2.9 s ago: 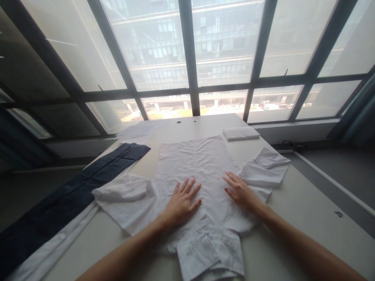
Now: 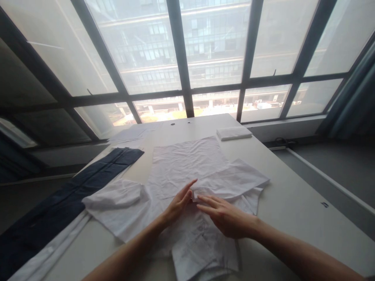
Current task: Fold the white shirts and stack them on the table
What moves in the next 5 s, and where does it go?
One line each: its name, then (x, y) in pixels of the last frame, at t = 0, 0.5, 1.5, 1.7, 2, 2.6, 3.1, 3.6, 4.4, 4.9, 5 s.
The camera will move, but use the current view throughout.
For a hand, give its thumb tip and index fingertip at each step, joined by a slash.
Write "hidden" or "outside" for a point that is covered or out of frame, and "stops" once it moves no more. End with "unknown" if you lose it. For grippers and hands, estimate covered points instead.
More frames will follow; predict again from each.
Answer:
left hand: (192, 191)/(195, 178) (183, 180)/(179, 178) unknown
right hand: (215, 215)/(196, 206) (240, 189)/(231, 165) (236, 181)/(232, 166) (229, 170)/(226, 165) (228, 168)/(228, 170) (231, 166)/(229, 169) (231, 165)/(230, 169) (235, 165)/(233, 167) (230, 176)/(228, 167) (232, 207)/(223, 191) (230, 197)/(222, 186)

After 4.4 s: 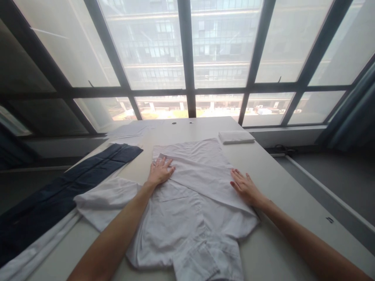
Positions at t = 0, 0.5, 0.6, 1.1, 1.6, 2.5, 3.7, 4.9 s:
left hand: (175, 167)/(172, 159) (175, 166)/(172, 159) (175, 166)/(172, 159) (192, 178)/(193, 168) (191, 178)/(192, 167) (191, 178)/(193, 168) (173, 160)/(170, 154) (180, 168)/(179, 158)
right hand: (231, 181)/(229, 171) (234, 215)/(224, 197) (232, 205)/(224, 192) (236, 158)/(223, 160) (252, 156)/(245, 153) (231, 164)/(227, 162) (223, 171)/(222, 163) (221, 184)/(218, 173)

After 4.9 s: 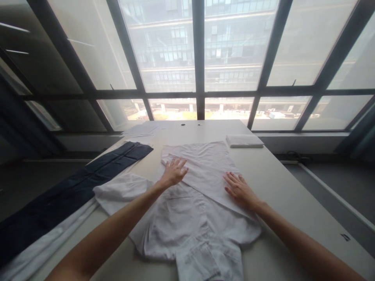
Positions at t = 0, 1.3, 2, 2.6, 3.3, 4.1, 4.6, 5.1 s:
white long-sleeved shirt: (200, 197) (197, 206) (198, 200) (198, 205) (198, 206) (198, 208) stops
left hand: (187, 169)/(186, 159) (181, 201)/(184, 186) (189, 204)/(193, 189) (190, 203)/(193, 189) unknown
right hand: (226, 187)/(224, 176) (212, 181)/(208, 177) (236, 143)/(229, 141) (253, 160)/(243, 158) (232, 190)/(228, 182) (231, 226)/(222, 207) (236, 210)/(231, 196) (238, 213)/(232, 203)

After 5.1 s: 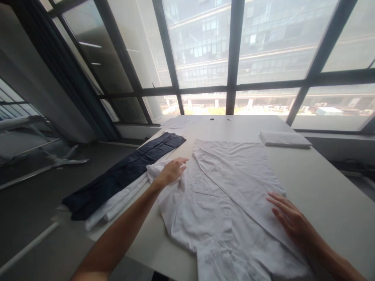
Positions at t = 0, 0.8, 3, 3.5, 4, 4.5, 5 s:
left hand: (187, 166)/(190, 162) (170, 163)/(168, 163) (194, 183)/(199, 177) (201, 200)/(208, 187) (200, 219)/(206, 210) (192, 216)/(201, 216) (198, 193)/(202, 179)
right hand: (274, 210)/(266, 199) (233, 200)/(226, 197) (253, 150)/(257, 145) (254, 152)/(257, 146) unknown

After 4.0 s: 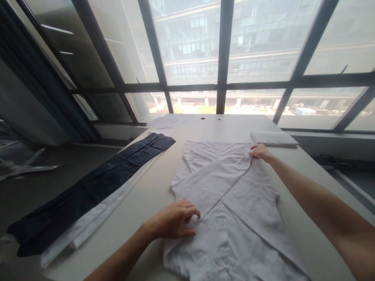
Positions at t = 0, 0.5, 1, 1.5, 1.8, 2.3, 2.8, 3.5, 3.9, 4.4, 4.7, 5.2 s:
white long-sleeved shirt: (221, 199) (221, 200) (220, 198) (221, 199) (220, 200) (219, 201) (220, 201) (220, 199) (220, 199) (220, 198) (220, 199) (219, 182)
left hand: (193, 235)/(199, 222) (183, 232)/(194, 231) (190, 203)/(193, 186) (192, 203)/(195, 185) (192, 206)/(195, 188) (190, 200)/(193, 185) (184, 156)/(186, 154) (193, 149)/(191, 149) (198, 157)/(201, 153) (193, 196)/(197, 182) (193, 205)/(198, 190) (196, 188)/(198, 176)

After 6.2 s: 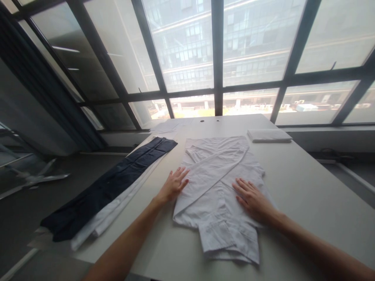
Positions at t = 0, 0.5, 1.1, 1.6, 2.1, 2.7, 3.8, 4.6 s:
white long-sleeved shirt: (219, 183) (222, 179) (221, 180) (220, 180) (221, 181) (221, 175) stops
left hand: (189, 180)/(190, 171) (197, 200)/(203, 183) (189, 186)/(191, 174) (193, 191)/(198, 179) (204, 243)/(210, 226) (201, 211)/(206, 186) (220, 235)/(227, 206) (220, 241)/(227, 207)
right hand: (238, 197)/(232, 185) (267, 172)/(259, 163) (253, 180)/(253, 171) (252, 185)/(247, 175) (262, 237)/(243, 229) (250, 212)/(256, 221) (248, 238)/(239, 206) (253, 232)/(242, 208)

